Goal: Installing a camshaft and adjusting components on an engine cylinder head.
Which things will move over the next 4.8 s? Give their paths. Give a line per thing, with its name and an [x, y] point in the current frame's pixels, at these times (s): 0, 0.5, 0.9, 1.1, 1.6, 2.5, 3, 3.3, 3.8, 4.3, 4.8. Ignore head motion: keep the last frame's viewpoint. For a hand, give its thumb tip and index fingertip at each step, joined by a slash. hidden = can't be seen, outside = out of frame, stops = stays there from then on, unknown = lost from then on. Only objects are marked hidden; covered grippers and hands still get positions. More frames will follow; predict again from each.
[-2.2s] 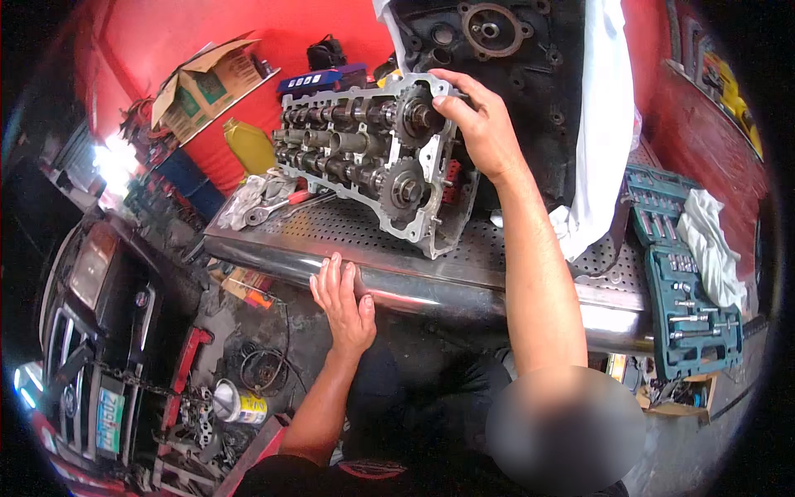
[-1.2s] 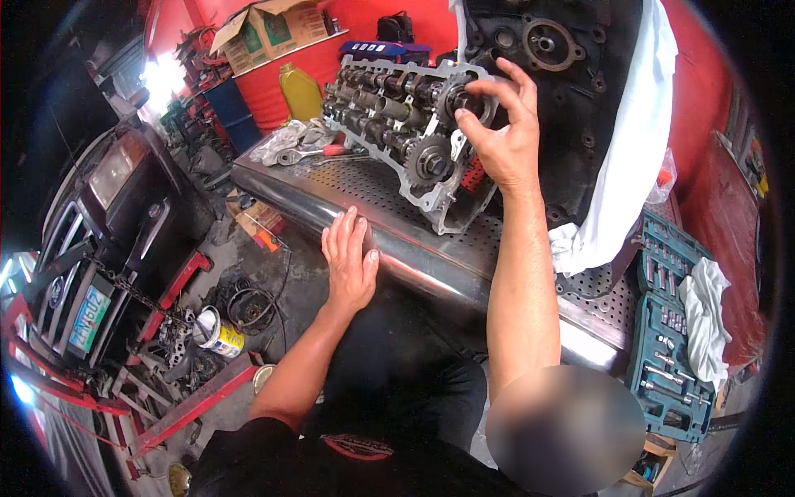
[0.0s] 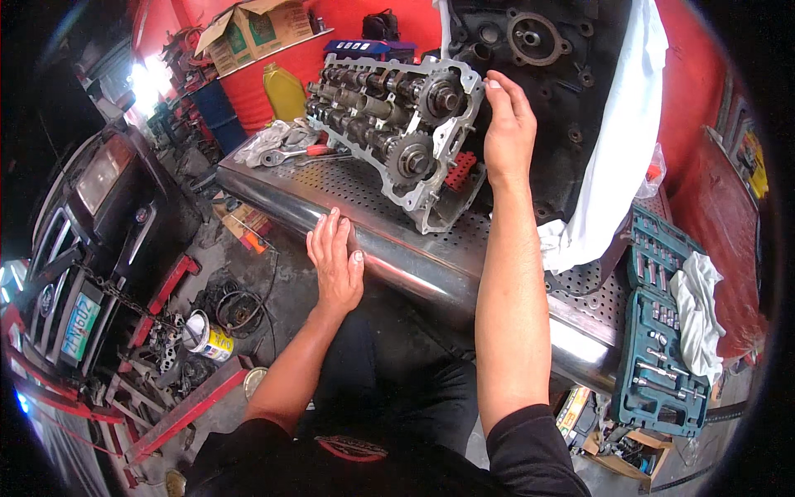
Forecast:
right hand: [491, 83]/[488, 73] [487, 83]/[481, 79] [482, 82]/[478, 79] [479, 83]/[476, 79] [480, 82]/[478, 77] [476, 82]/[475, 79] [477, 82]/[476, 79] [476, 84]/[476, 80] [471, 87]/[472, 78] [487, 88]/[492, 74] [474, 99]/[491, 78]

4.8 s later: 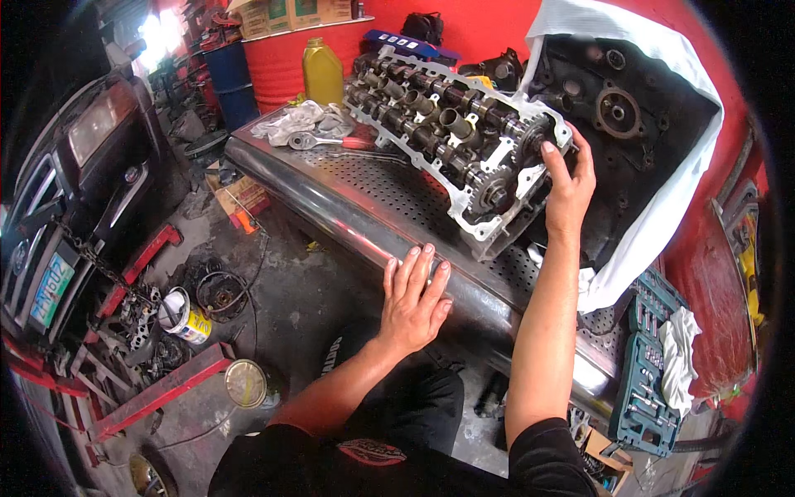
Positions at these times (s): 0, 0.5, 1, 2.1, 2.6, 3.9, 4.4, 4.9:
left hand: [446, 300]/[445, 262] [447, 311]/[449, 274] [443, 328]/[456, 297] [429, 316]/[442, 286] [406, 268]/[410, 241] [396, 271]/[401, 242] [387, 264]/[390, 235] [378, 255]/[382, 226]
right hand: [546, 144]/[560, 126] [549, 151]/[569, 134] [580, 167]/[594, 149] [613, 185]/[626, 169] [647, 198]/[651, 180] [593, 184]/[612, 167] [558, 162]/[581, 145] [532, 155]/[563, 135]

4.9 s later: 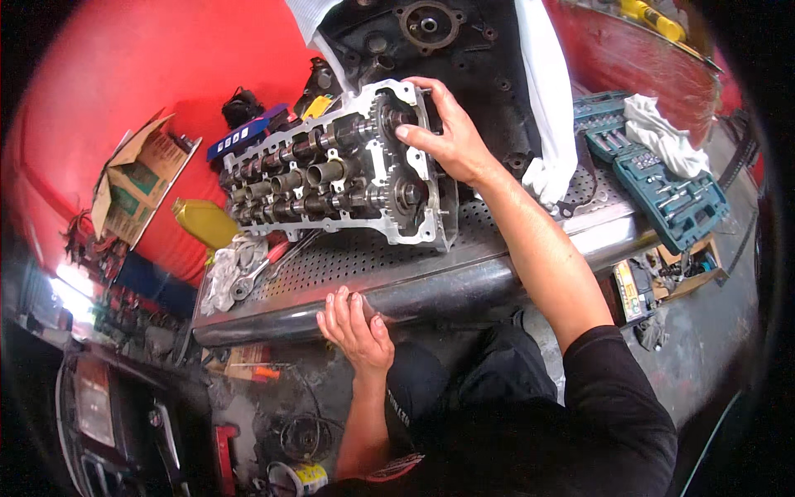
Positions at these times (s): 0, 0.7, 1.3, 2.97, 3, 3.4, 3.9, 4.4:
left hand: [375, 316]/[356, 294] [365, 316]/[343, 294] [369, 223]/[351, 208] [304, 356]/[283, 347] [304, 358]/[285, 351] [270, 330]/[255, 332] [275, 119]/[290, 126] [269, 307]/[246, 297]
right hand: [402, 131]/[408, 87] [378, 137]/[386, 88] [375, 140]/[384, 89] [584, 400]/[588, 389] [586, 405]/[590, 402] [591, 418]/[581, 418] [459, 252]/[462, 260] [550, 293]/[554, 296]

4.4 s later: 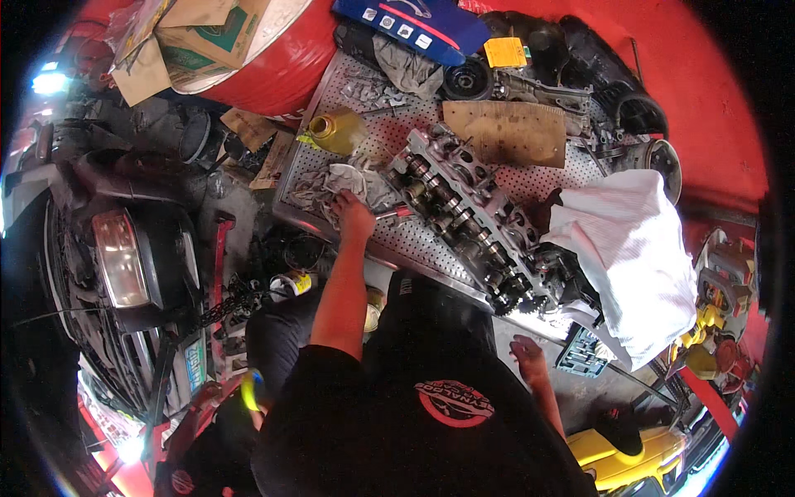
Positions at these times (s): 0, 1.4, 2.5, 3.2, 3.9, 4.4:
small metal camshaft bearing cap: hidden [399, 116] [523, 335] [520, 371] [513, 373] [525, 345]
left hand: [359, 206]/[338, 187] [402, 110]/[397, 122] [519, 354]/[516, 341] [514, 386]/[525, 367] [507, 388]/[524, 370] [367, 186]/[355, 148]
right hand: [512, 346]/[513, 338] [475, 359]/[477, 358] [542, 330]/[517, 310] [533, 353]/[515, 354] [530, 358]/[510, 355] [541, 330]/[510, 330]

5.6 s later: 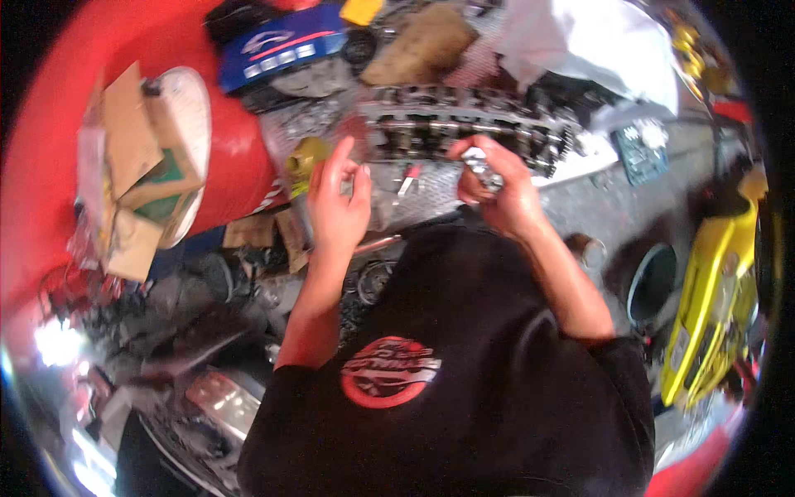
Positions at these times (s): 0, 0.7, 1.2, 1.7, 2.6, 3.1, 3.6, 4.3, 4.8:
yellow oil bottle: [306, 162] [303, 165] [231, 146] [222, 128] [239, 138] [319, 159] stops
small metal camshaft bearing cap: [482, 169] [495, 168] [483, 163] [489, 156] [480, 162] [471, 168] [455, 160] [462, 175] [500, 190]
left hand: [361, 172]/[347, 146] [314, 201]/[296, 198] [278, 179]/[263, 185] [273, 157]/[255, 163] [287, 175]/[264, 177] [318, 179]/[303, 175] [359, 185]/[354, 149] [434, 200]/[452, 161] [501, 211]/[496, 190]
right hand: [486, 142]/[455, 156] [499, 146]/[474, 156] [488, 144]/[463, 154] [493, 137]/[469, 146] [481, 141]/[453, 152] [473, 147]/[447, 160] [462, 137]/[433, 157] [460, 147]/[441, 166] [497, 168]/[500, 176]

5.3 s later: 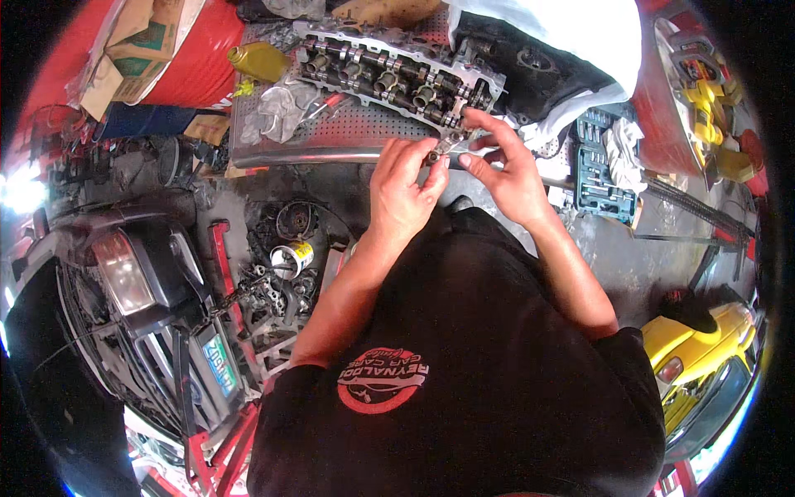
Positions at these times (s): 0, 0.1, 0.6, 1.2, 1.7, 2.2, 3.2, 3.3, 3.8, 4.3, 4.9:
small metal camshaft bearing cap: [450, 143] [460, 150] [488, 165] [464, 173] [427, 94] [452, 99] [432, 86] [431, 85] [431, 87] hidden hidden
left hand: [440, 159]/[432, 141] [450, 165]/[444, 144] [474, 182]/[473, 164] [465, 181]/[457, 167] [436, 94]/[424, 90] [456, 101]/[445, 95] [439, 90]/[427, 83] [437, 89]/[425, 82] [434, 87]/[427, 85] [430, 78]/[421, 84] [424, 76]/[409, 84]
right hand: [465, 148]/[465, 129] [467, 158]/[465, 129] [483, 172]/[479, 149] [476, 176]/[469, 154] [504, 208]/[507, 188] [505, 210]/[507, 193] [512, 206]/[515, 192] [512, 206]/[514, 191] [511, 205]/[513, 191] [501, 201]/[503, 188] [499, 203]/[502, 191]

